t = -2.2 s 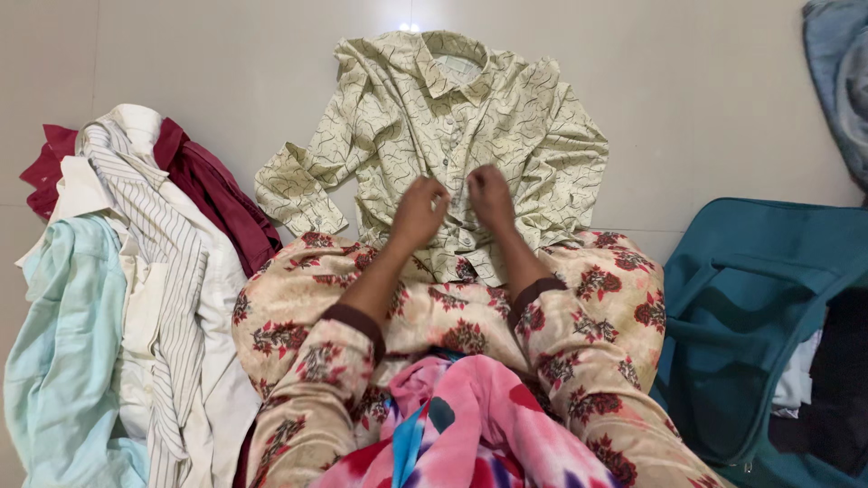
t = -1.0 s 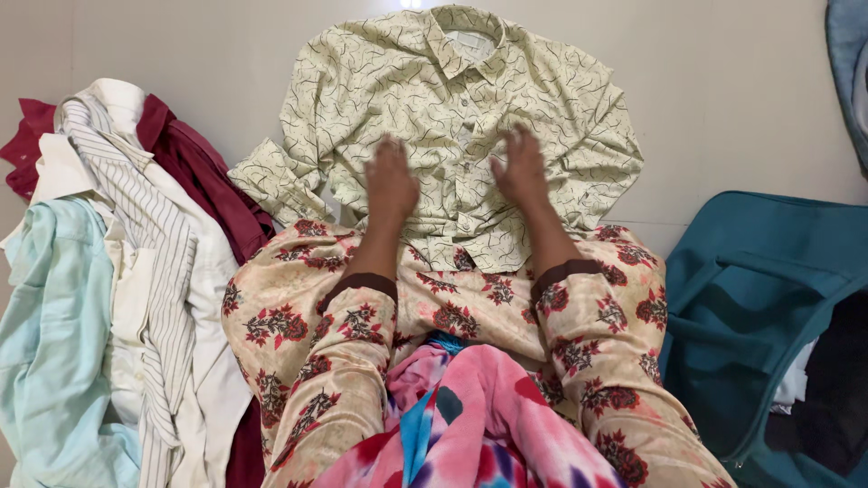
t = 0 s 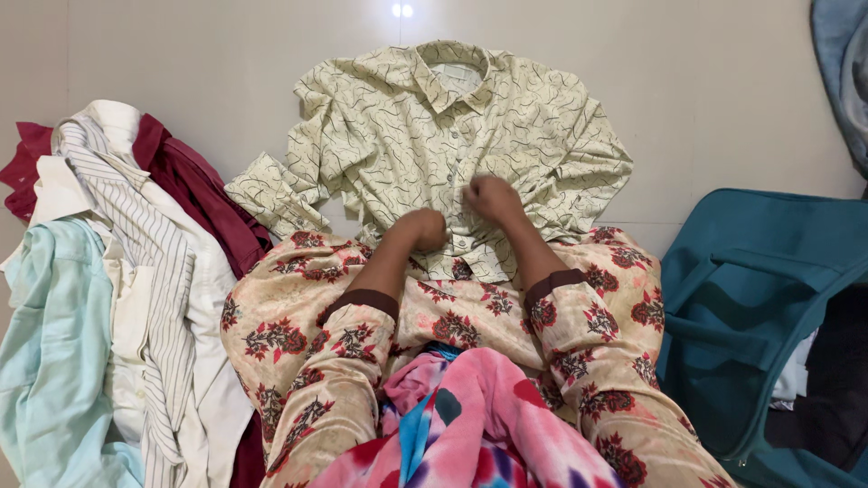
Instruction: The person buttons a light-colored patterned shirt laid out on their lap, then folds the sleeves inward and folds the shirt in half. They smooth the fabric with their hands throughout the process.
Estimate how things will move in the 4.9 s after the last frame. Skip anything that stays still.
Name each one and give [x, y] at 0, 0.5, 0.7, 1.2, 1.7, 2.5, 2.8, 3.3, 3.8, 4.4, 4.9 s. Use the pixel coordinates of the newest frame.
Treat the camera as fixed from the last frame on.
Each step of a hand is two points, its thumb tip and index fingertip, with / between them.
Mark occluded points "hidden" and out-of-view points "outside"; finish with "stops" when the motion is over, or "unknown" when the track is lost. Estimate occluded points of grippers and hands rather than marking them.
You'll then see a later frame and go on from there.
left hand: [447, 239]/[435, 239] [445, 188]/[452, 172] [449, 187]/[453, 178] [457, 184]/[458, 175] [460, 181]/[458, 178] [451, 176]/[446, 177] [452, 171]/[446, 175] [456, 166]/[452, 168] stops
right hand: [465, 190]/[474, 198] [465, 175]/[469, 165] [461, 179]/[477, 174] [466, 189]/[478, 172] [477, 180]/[480, 174] [464, 188]/[470, 170] [468, 169]/[471, 163] [466, 171]/[466, 167] stops

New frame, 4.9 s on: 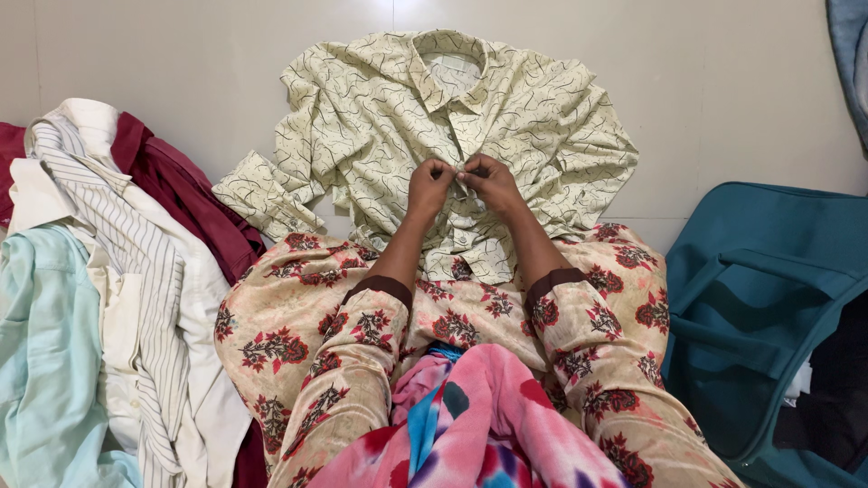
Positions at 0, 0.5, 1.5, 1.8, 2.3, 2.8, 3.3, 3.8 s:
pale yellow patterned shirt: [452, 146] [453, 146] [452, 147] [452, 147] [451, 148] [453, 149] [455, 156] [455, 165]
left hand: [453, 170]/[452, 171] [454, 169]/[452, 172] [453, 165]/[452, 171] [452, 163]/[451, 172] [453, 163]/[454, 174] [436, 152]/[439, 144] [445, 176]/[450, 176] [451, 186]/[454, 175]
right hand: [461, 177]/[465, 174] [464, 171]/[462, 171] [451, 174]/[462, 170] [453, 172]/[460, 168] [464, 168]/[464, 167] [485, 146]/[480, 137] [475, 161]/[474, 159] [458, 184]/[473, 182]

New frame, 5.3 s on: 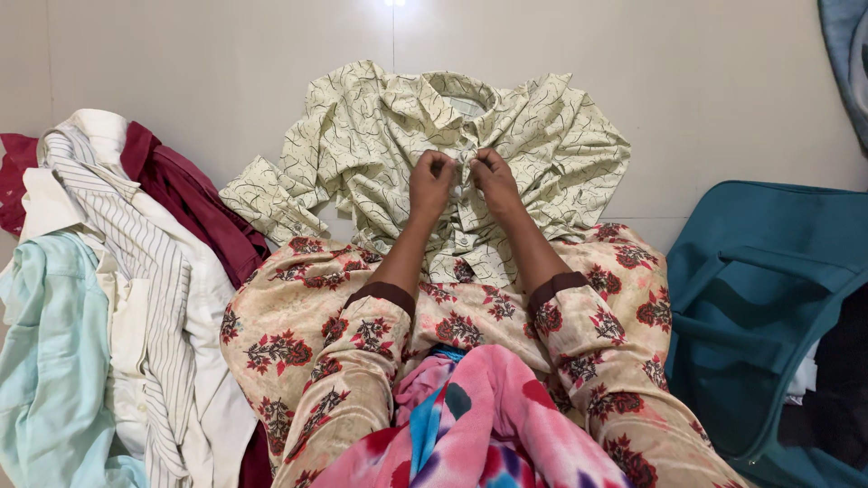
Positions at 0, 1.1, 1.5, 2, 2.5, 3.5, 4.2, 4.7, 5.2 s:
right hand: [471, 162]/[472, 163] [462, 165]/[464, 160] [461, 164]/[464, 161] [459, 168]/[462, 163] [467, 158]/[461, 161] [457, 170]/[462, 169] [452, 176]/[456, 175] stops

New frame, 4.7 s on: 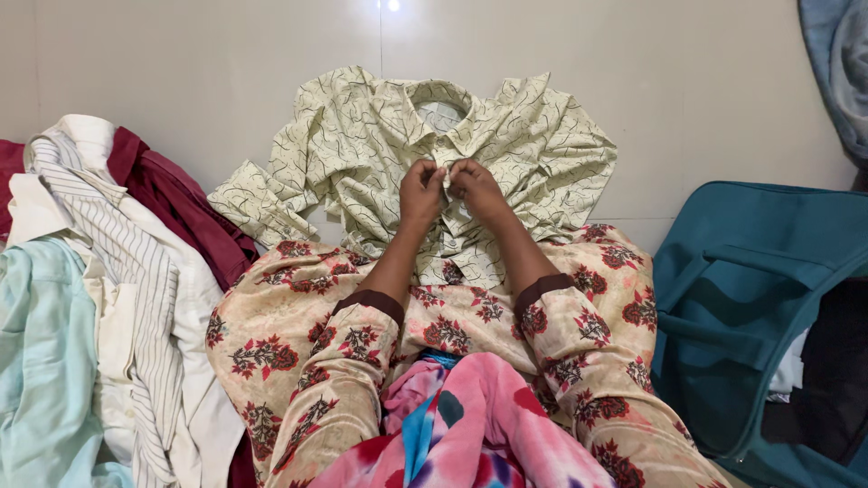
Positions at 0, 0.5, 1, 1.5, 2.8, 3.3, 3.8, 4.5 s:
pale yellow patterned shirt: [441, 172] [443, 173] [443, 177] [440, 191] [443, 151] [435, 238] [433, 117] [430, 110]
left hand: [444, 170]/[439, 171] [447, 174]/[442, 172] [425, 168]/[413, 157] [421, 206]/[420, 205] [311, 90]/[308, 81] [332, 292]/[319, 284] [343, 52]/[319, 3] [381, 226]/[391, 184]
right hand: [453, 174]/[453, 174] [452, 180]/[454, 180] [475, 154]/[483, 126] [464, 190]/[458, 163] [559, 62]/[574, 47] [562, 265]/[548, 244] unknown

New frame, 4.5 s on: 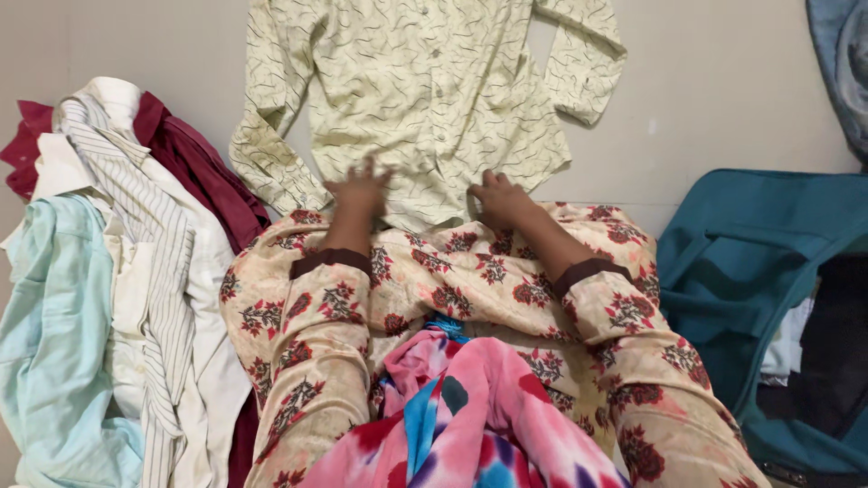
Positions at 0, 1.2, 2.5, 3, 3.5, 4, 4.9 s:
left hand: [380, 213]/[391, 170] [472, 249]/[462, 202] [478, 244]/[465, 197] [392, 168]/[379, 150] [364, 176]/[329, 168] [443, 199]/[428, 176] [416, 189]/[397, 167]
right hand: [482, 221]/[471, 195] [575, 121]/[593, 109] [503, 198]/[505, 190] [494, 206]/[499, 194] [488, 201]/[497, 196] [489, 200]/[497, 196] [495, 185]/[513, 165]

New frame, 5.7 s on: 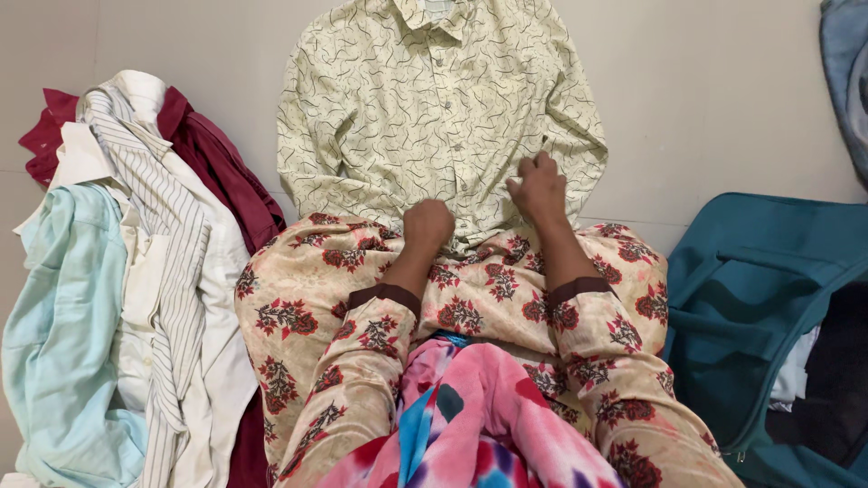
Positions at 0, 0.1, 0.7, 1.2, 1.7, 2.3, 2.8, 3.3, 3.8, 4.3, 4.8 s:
pale yellow patterned shirt: [445, 122] [446, 121] [453, 127] [459, 150] [461, 147] [465, 149] [470, 158] [490, 179] [494, 194] [492, 188] [488, 188]
left hand: [441, 220]/[438, 221] [437, 204]/[436, 198] [437, 227]/[435, 225] [447, 253]/[443, 249] [447, 256]/[445, 253] [446, 252]/[444, 250] [450, 246]/[446, 241] [489, 221]/[485, 175] [449, 223]/[463, 179] [475, 245]/[473, 212] [472, 238]/[475, 214]
right hand: [509, 187]/[524, 172] [499, 187]/[508, 164] [509, 208]/[513, 203] [465, 158]/[475, 155] [439, 85]/[453, 70] [483, 90]/[491, 90] [526, 172]/[528, 155] [540, 210]/[533, 202] [539, 227]/[540, 217] [484, 250]/[485, 217] [483, 250]/[487, 211]

